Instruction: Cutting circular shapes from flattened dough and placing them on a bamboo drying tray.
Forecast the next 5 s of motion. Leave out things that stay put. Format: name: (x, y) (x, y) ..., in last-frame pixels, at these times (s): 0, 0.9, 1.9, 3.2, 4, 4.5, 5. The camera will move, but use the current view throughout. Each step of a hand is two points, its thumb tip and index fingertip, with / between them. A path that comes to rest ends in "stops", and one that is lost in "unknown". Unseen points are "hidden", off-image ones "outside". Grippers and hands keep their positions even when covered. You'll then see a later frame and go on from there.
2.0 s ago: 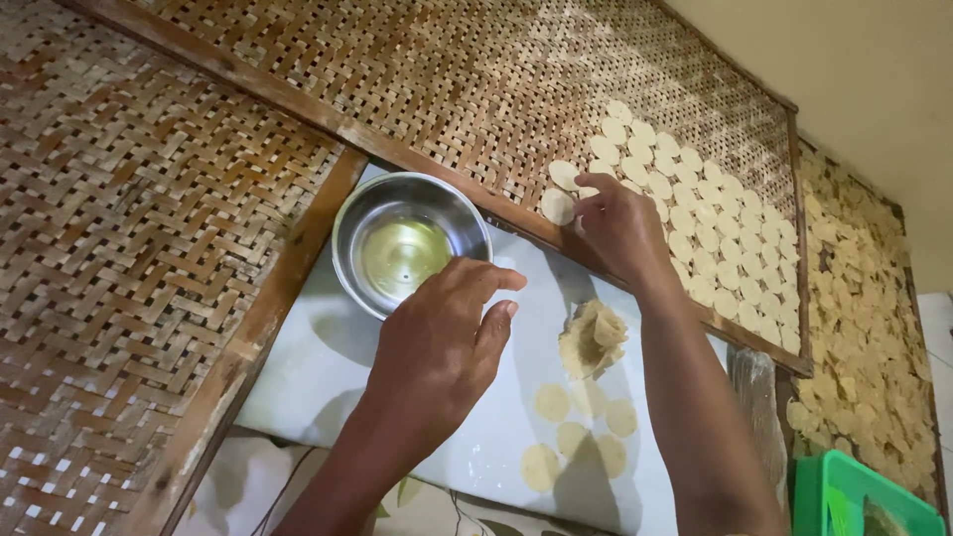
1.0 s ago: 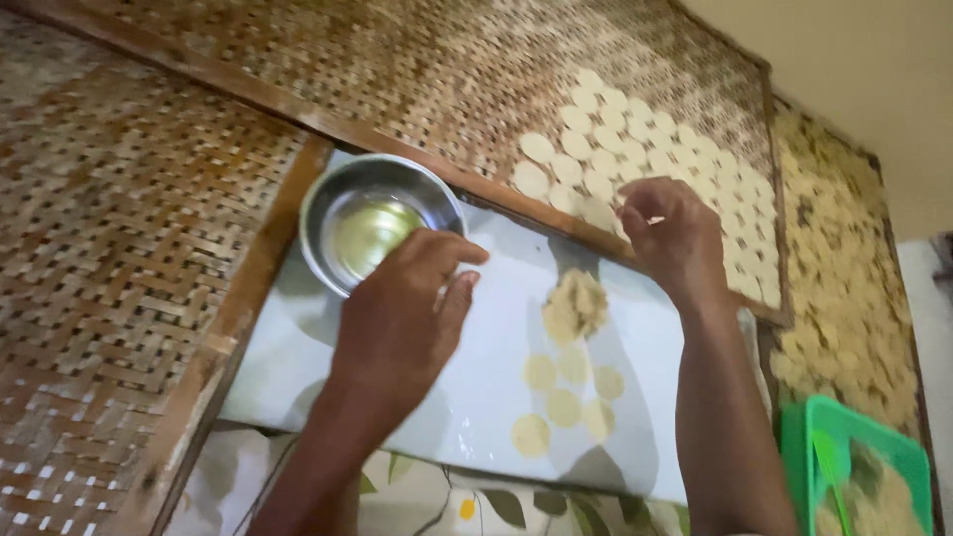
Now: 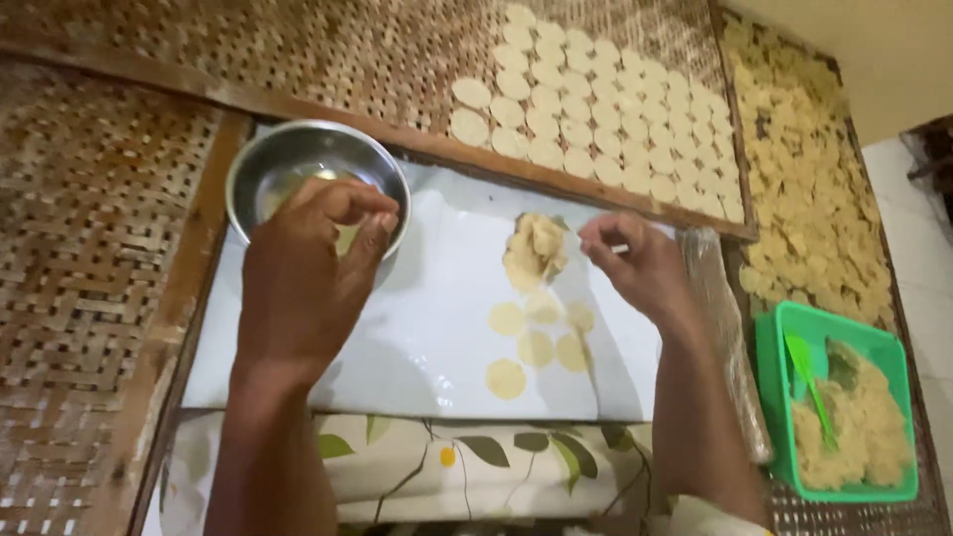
thin round dough disc: (536, 348) (536, 348) (528, 343) (469, 59) (480, 61) (485, 64) (476, 56)
left hand: (388, 225)/(389, 217) (396, 235)/(395, 210) (401, 231)/(392, 213) (372, 225)/(381, 198) stops
right hand: (584, 248)/(588, 240) (554, 367)/(551, 357) (547, 354)/(536, 341) (494, 42)/(478, 37) (506, 59)/(498, 47) (539, 76)/(537, 89) (501, 82)/(488, 46)

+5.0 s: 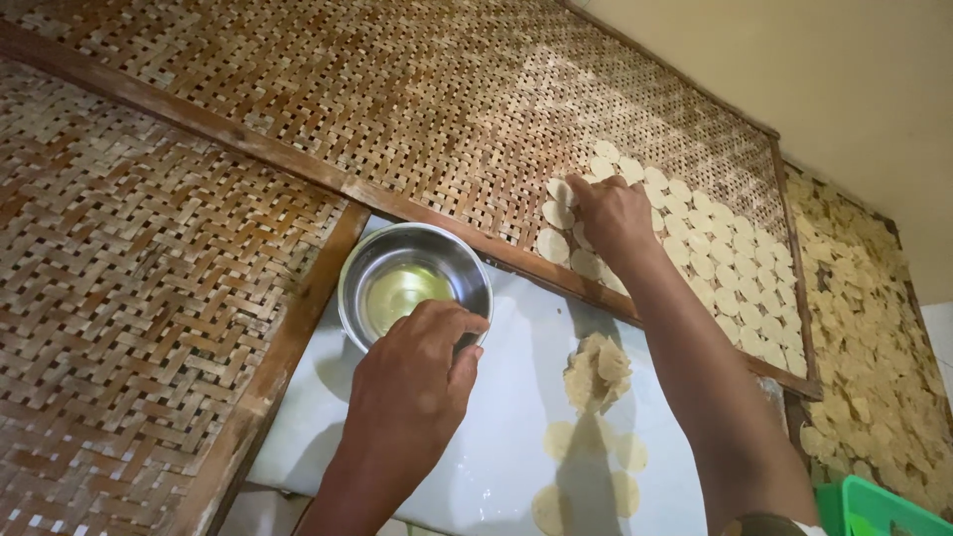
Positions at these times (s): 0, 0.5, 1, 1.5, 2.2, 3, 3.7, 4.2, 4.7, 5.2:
thin round dough disc: (552, 509) (552, 509) (552, 509) (554, 496) (616, 430) (552, 145) (562, 157) stops
left hand: (475, 358)/(480, 334) (465, 352)/(480, 327) (478, 355)/(488, 335) (484, 360)/(499, 339) (476, 356)/(495, 333) (470, 351)/(475, 323) (472, 354)/(476, 328) stops
right hand: (577, 211)/(570, 181) (609, 205)/(593, 170) (578, 474)/(576, 451) (542, 513)/(538, 474) (649, 434)/(638, 398) (586, 133)/(579, 123) (583, 160)/(582, 148) (584, 164)/(586, 149) (595, 170)/(586, 150) (578, 176)/(574, 156)

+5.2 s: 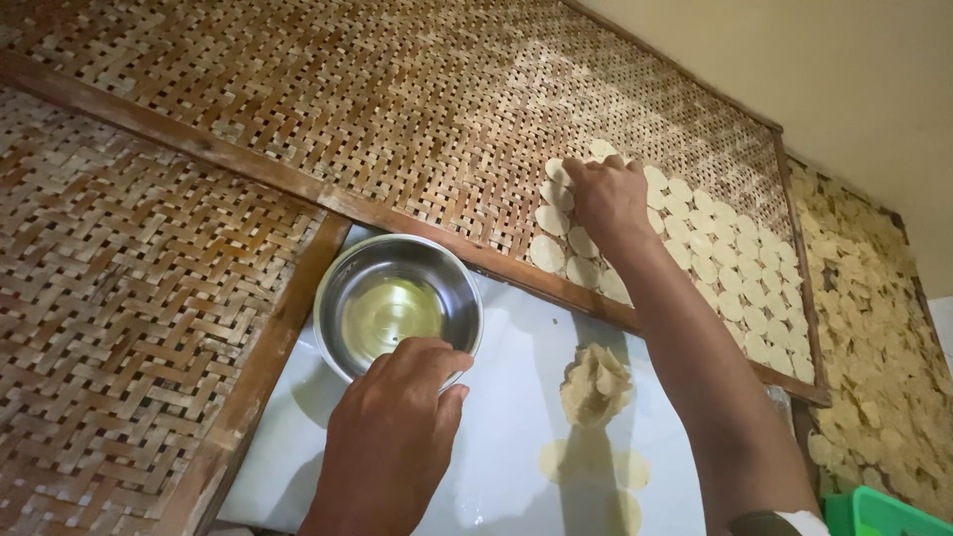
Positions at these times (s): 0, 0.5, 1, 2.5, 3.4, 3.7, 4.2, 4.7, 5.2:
thin round dough disc: (627, 514) (627, 514) (627, 514) (627, 494) (577, 132) (550, 123) (562, 135) (569, 136) (570, 135)
left hand: (457, 400)/(462, 370) (462, 388)/(470, 358) (475, 398)/(482, 368) (485, 414)/(500, 385) (460, 385)/(472, 346) (448, 387)/(456, 349) (448, 390)/(458, 354) (450, 394)/(458, 357) (453, 397)/(464, 359)
right hand: (571, 189)/(567, 168) (625, 210)/(619, 177) (662, 478)/(673, 481) (652, 489)/(637, 473) (605, 122)/(597, 109) (588, 114)/(577, 106) (593, 134)/(588, 122) (598, 142)/(588, 122) (593, 150)/(581, 121)

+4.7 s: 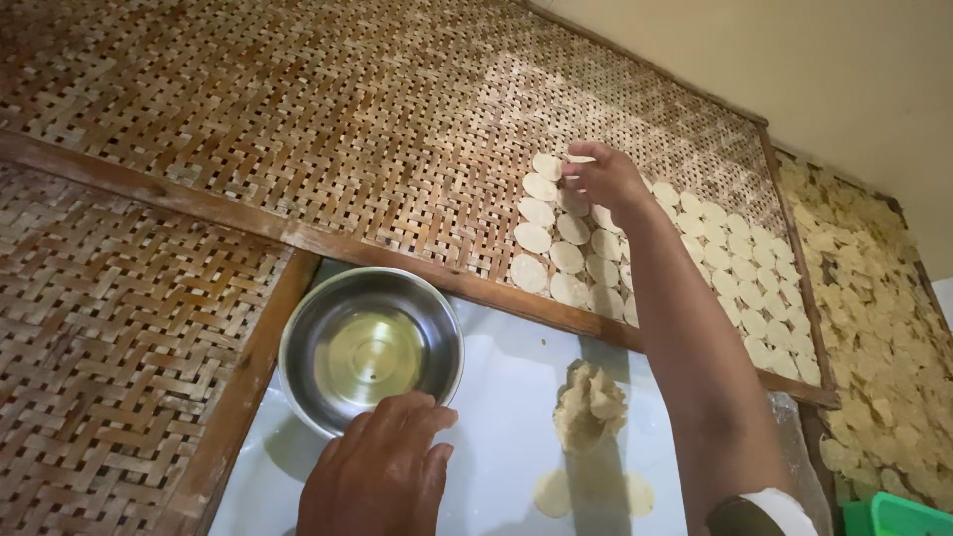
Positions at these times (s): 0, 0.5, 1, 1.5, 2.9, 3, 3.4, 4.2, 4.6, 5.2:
thin round dough disc: (636, 494) (636, 494) (636, 494) (637, 489) (693, 466) (717, 444) (606, 162) (552, 134) stops
left hand: (438, 463)/(444, 421) (442, 467)/(450, 424) (458, 470)/(468, 435) (482, 486)/(496, 459) (458, 458)/(470, 423) (455, 453)/(466, 417) (446, 433)/(452, 397) (453, 453)/(461, 423) stops
right hand: (578, 171)/(567, 151) (574, 178)/(559, 150) (662, 301)/(667, 298) (639, 490)/(642, 485) (726, 451)/(718, 421) (742, 429)/(735, 400) (634, 148)/(620, 136) (583, 134)/(580, 120) (582, 135)/(574, 120) (573, 143)/(562, 123)

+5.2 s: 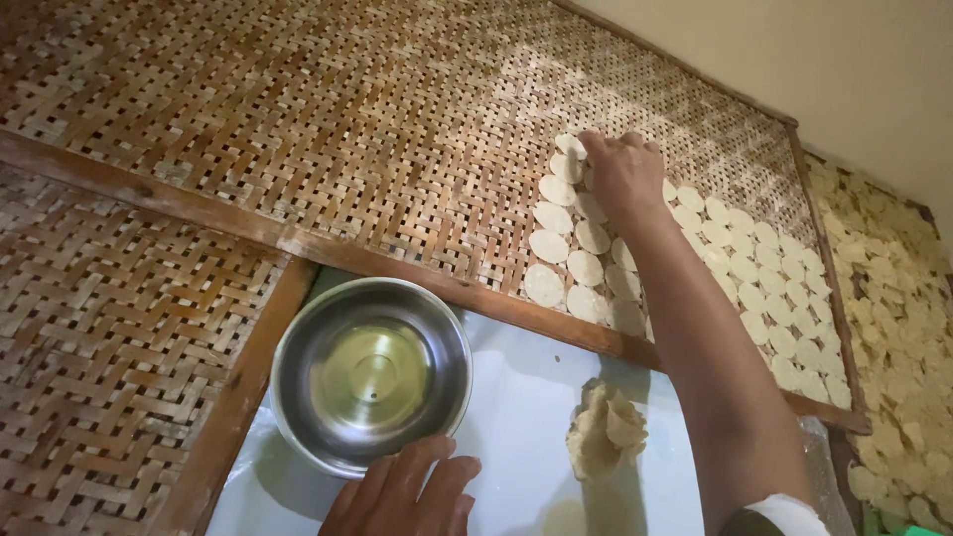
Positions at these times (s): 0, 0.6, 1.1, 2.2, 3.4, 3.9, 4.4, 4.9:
thin round dough disc: (570, 146) (575, 201) stops
thin round dough disc: (607, 509) (607, 509) (602, 490) (605, 508) (680, 491) (470, 281) (497, 297) (502, 303)
left hand: (455, 506)/(466, 469) (455, 509)/(470, 477) (481, 508)/(506, 484) (478, 535)/(502, 499) outside/(481, 499) (433, 532)/(461, 487) stops
right hand: (591, 155)/(579, 134) (710, 402)/(708, 371) (599, 501)/(605, 487) (608, 512)/(603, 494) (708, 481)/(697, 450) (511, 270)/(516, 229) (536, 297)/(542, 258) (542, 323)/(540, 266)

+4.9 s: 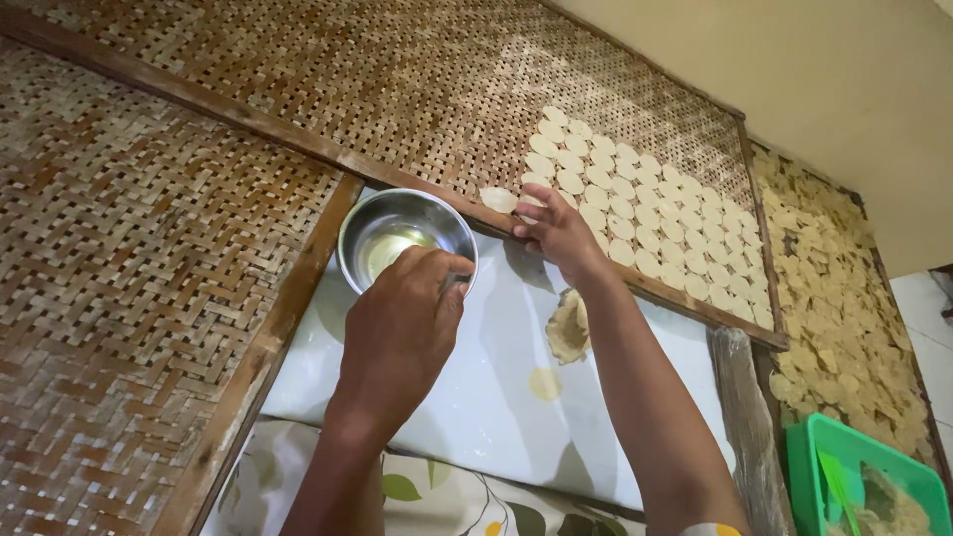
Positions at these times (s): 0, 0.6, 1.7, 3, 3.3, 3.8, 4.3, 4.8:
thin round dough disc: (545, 384) (545, 384) (545, 384) (556, 372) (577, 328) (487, 152) (500, 173) (502, 173)
right hand: (528, 229)/(528, 186) (521, 218)/(509, 193) (583, 325)/(581, 320) (577, 367)/(570, 352) (608, 319)/(598, 298) (513, 151)/(515, 125) (532, 177)/(529, 150) (526, 180)/(525, 154)

